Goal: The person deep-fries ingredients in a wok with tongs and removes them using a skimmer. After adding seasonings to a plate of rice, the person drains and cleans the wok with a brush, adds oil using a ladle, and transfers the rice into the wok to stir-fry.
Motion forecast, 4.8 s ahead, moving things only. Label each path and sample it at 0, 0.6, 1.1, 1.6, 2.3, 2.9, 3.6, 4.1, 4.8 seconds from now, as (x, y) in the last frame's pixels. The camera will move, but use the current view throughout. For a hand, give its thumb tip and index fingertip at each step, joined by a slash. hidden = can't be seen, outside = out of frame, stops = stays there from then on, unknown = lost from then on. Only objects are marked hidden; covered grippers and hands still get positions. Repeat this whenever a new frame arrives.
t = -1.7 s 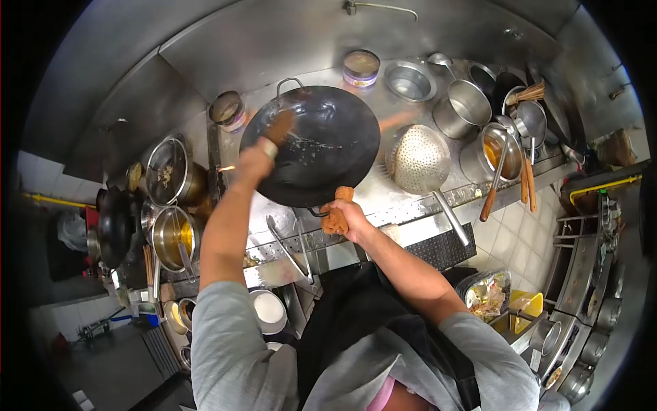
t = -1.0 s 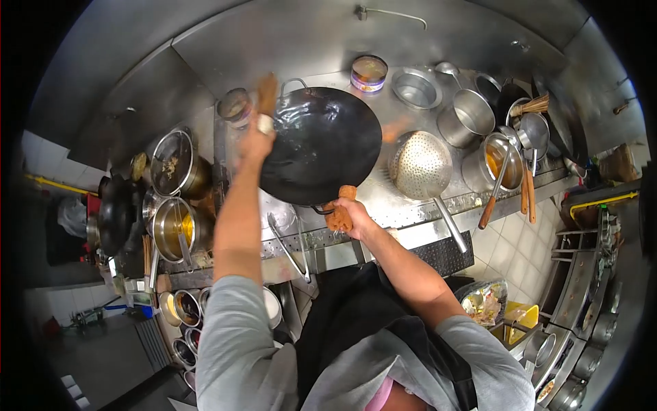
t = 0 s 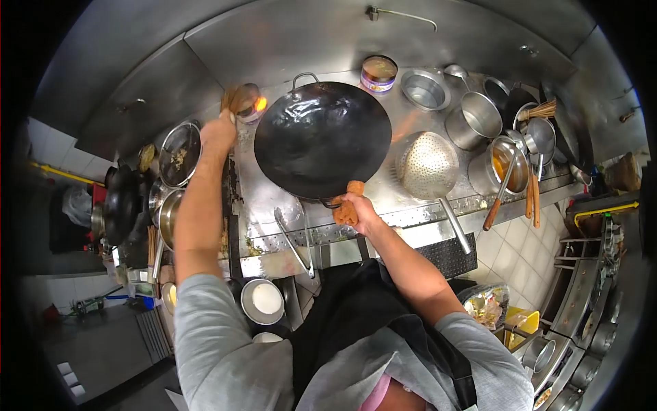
bamboo wok brush: (228, 106) (249, 98) (268, 101) (270, 120) (268, 228) stops
orange cloth: (348, 206) (349, 207) (348, 208) (348, 207) (388, 234) (391, 239) stops
wire mesh strainer: (180, 154) (180, 154) (180, 154) (180, 154) (180, 154) (180, 154) (222, 100) (159, 149) (171, 172)
steel ladle with wooden handle: (504, 183) (504, 183) (504, 183) (504, 183) (504, 183) (504, 183) (504, 183) (504, 183) (505, 170)
left hand: (233, 128)/(225, 114) (259, 121)/(245, 109) (280, 127)/(265, 118) (263, 149)/(257, 136) (286, 252)/(272, 243) (175, 244)/(166, 243) (208, 161)/(206, 154) (200, 223)/(197, 212) (276, 253)/(277, 244)
right hand: (343, 196)/(338, 197) (342, 197)/(336, 201) (341, 196)/(336, 199) (340, 198)/(333, 202) (386, 248)/(395, 229) (429, 268)/(437, 252) (439, 311)/(449, 299) (441, 313)/(452, 302) (485, 195)/(484, 197)

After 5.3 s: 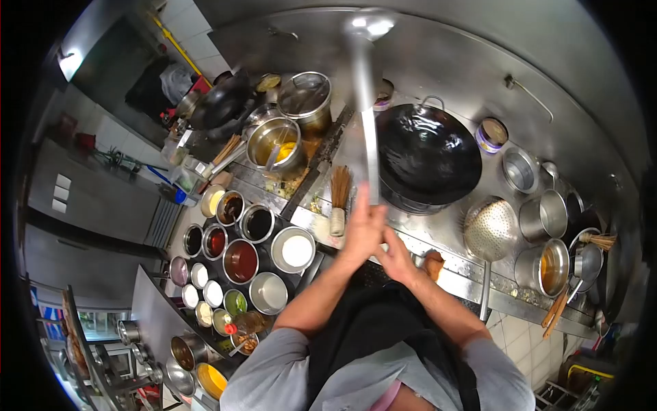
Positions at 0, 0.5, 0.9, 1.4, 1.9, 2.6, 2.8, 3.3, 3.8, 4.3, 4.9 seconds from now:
wire mesh strainer: (305, 95) (291, 89) (371, 62) (398, 101) (351, 108) (300, 93) stops
steel ladle with wooden handle: (368, 118) (243, 130) (274, 119) (290, 109) (287, 99) (314, 109) (368, 170) (434, 185) (361, 204) (316, 239) (316, 244)
left hand: (383, 209)/(363, 183) (253, 173)/(255, 164) (269, 141)/(274, 136) (287, 113)/(285, 114) (269, 102)/(271, 101) (291, 112)/(297, 114) (337, 175)/(346, 180) (422, 190)/(421, 194) (349, 236)/(353, 220) (316, 265)/(315, 264) (313, 263)/(314, 261)
right hand: (376, 241)/(375, 229) (268, 141)/(267, 146) (369, 159)/(369, 155) (395, 209)/(393, 201) (350, 190)/(346, 186) (298, 180)/(314, 175) (374, 285)/(382, 268) (399, 396)/(409, 394) (400, 391)/(412, 384) (399, 382)/(406, 380) (430, 361)/(431, 358)

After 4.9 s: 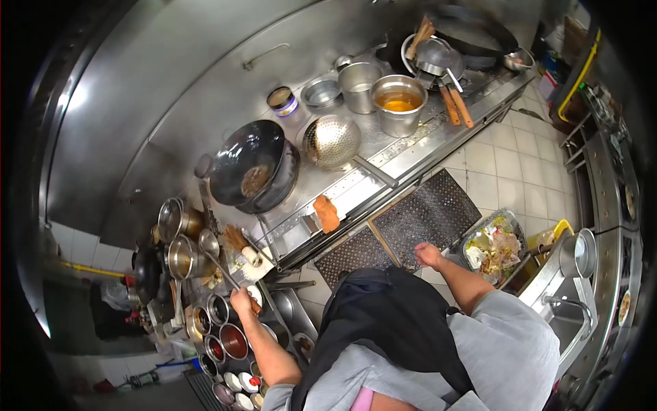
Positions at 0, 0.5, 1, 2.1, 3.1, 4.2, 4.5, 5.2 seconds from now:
black wok: (247, 162) (247, 162) (247, 162) (236, 182) (163, 174) (229, 166) (247, 170) (249, 161)
orange cloth: (326, 214) (326, 212) (309, 204) (257, 209) (178, 201) (249, 188) (265, 199) (317, 219)
steel ladle with wooden handle: (227, 273) (221, 272) (214, 271) (221, 272) (210, 278) (211, 269) (191, 215) (355, 106)
left hand: (244, 287)/(244, 286) (239, 291)/(239, 289) (232, 293)/(231, 288) (242, 296)/(237, 290) (230, 300)/(225, 294) (236, 298)/(227, 295) (216, 253)/(206, 246) (343, 131)/(346, 122)
right hand: (416, 254)/(415, 251) (324, 214)/(330, 201) (299, 194)/(296, 199) (245, 207)/(246, 208) (170, 201)/(173, 195) (239, 182)/(241, 179) (258, 193)/(258, 192) (312, 211)/(318, 203)

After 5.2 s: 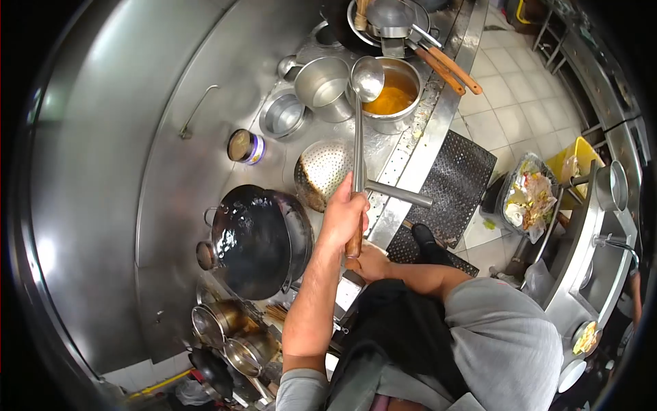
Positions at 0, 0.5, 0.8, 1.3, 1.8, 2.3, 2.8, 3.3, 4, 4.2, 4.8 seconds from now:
steel ladle with wooden handle: (358, 149) (370, 135) (352, 152) (251, 257) (247, 274) (248, 264) (249, 261) (254, 223) (372, 130) (371, 133) (267, 272)
left hand: (364, 199)/(355, 174) (371, 168)/(365, 157) (344, 190)/(353, 173) (270, 299)/(262, 283) (276, 298)/(258, 292) (280, 292)/(264, 285) (283, 289)/(264, 283) (292, 261)/(270, 256) (379, 174)/(365, 155) (376, 168)/(367, 155) (284, 313)/(281, 290)
right hand: (351, 268)/(353, 255) (406, 244)/(409, 244) (421, 233)/(426, 232) (370, 225)/(367, 227) (373, 219)/(370, 223) (372, 222)/(367, 227) (372, 224)/(366, 229) (390, 229)/(385, 234) (492, 239)/(503, 239) (473, 246)/(485, 237) (468, 249)/(479, 236)

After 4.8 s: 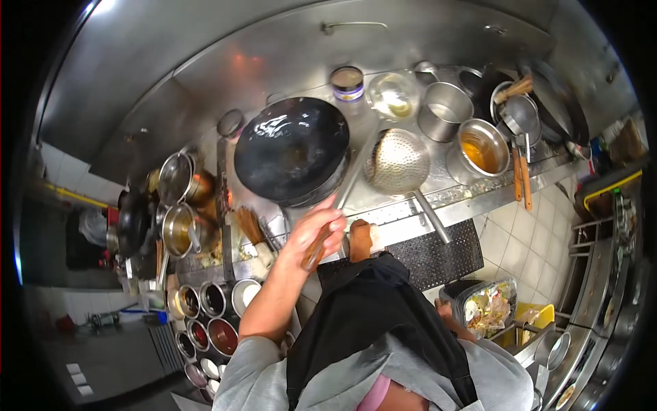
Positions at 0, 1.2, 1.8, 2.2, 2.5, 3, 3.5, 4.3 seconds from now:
steel ladle with wooden handle: (355, 170) (443, 173) (364, 251) outside outside outside (267, 340) (260, 189)
shallow steel bowl: hidden hidden outside outside outside outside (329, 279) (392, 186)
mound of seasoned white rice: hidden hidden outside outside outside outside (328, 278) (391, 185)
left hand: (335, 212)/(343, 193) (441, 224)/(429, 201) (392, 286)/(385, 268) outside/(381, 405) outside outside (329, 390)/(313, 367) (268, 226)/(260, 210)
right hand: (435, 299)/(447, 298) (465, 272)/(473, 266) (456, 240)/(456, 235) (374, 344)/(374, 341) outside outside (353, 258)/(348, 256) (415, 199)/(412, 200)

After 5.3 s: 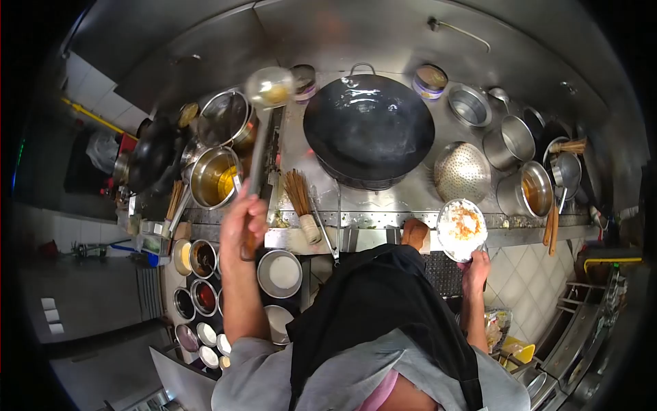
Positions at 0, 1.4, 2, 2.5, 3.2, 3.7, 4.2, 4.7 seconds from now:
steel ladle with wooden handle: (259, 154) (331, 173) (347, 155) (344, 177) (323, 172) (336, 153) (352, 159) (352, 196)
shallow steel bowl: (462, 230) (431, 148) (392, 122) (374, 126) (377, 89) (543, 211) outside outside
mound of seasoned white rice: (462, 227) (416, 143) (388, 131) (369, 134) (359, 134) (367, 131) stops
left hand: (252, 197)/(254, 178) (331, 239)/(319, 207) (332, 222)/(326, 191) (343, 231)/(332, 204) (317, 222)/(314, 201) (326, 195)/(325, 171) (325, 189)/(336, 167) (322, 246)/(331, 215)
right hand: (475, 250)/(472, 249) (443, 162)/(444, 164) (408, 139)/(407, 140) (382, 143)/(379, 142) (400, 100)/(400, 99) (535, 235)/(532, 234) outside (487, 355)/(482, 349)

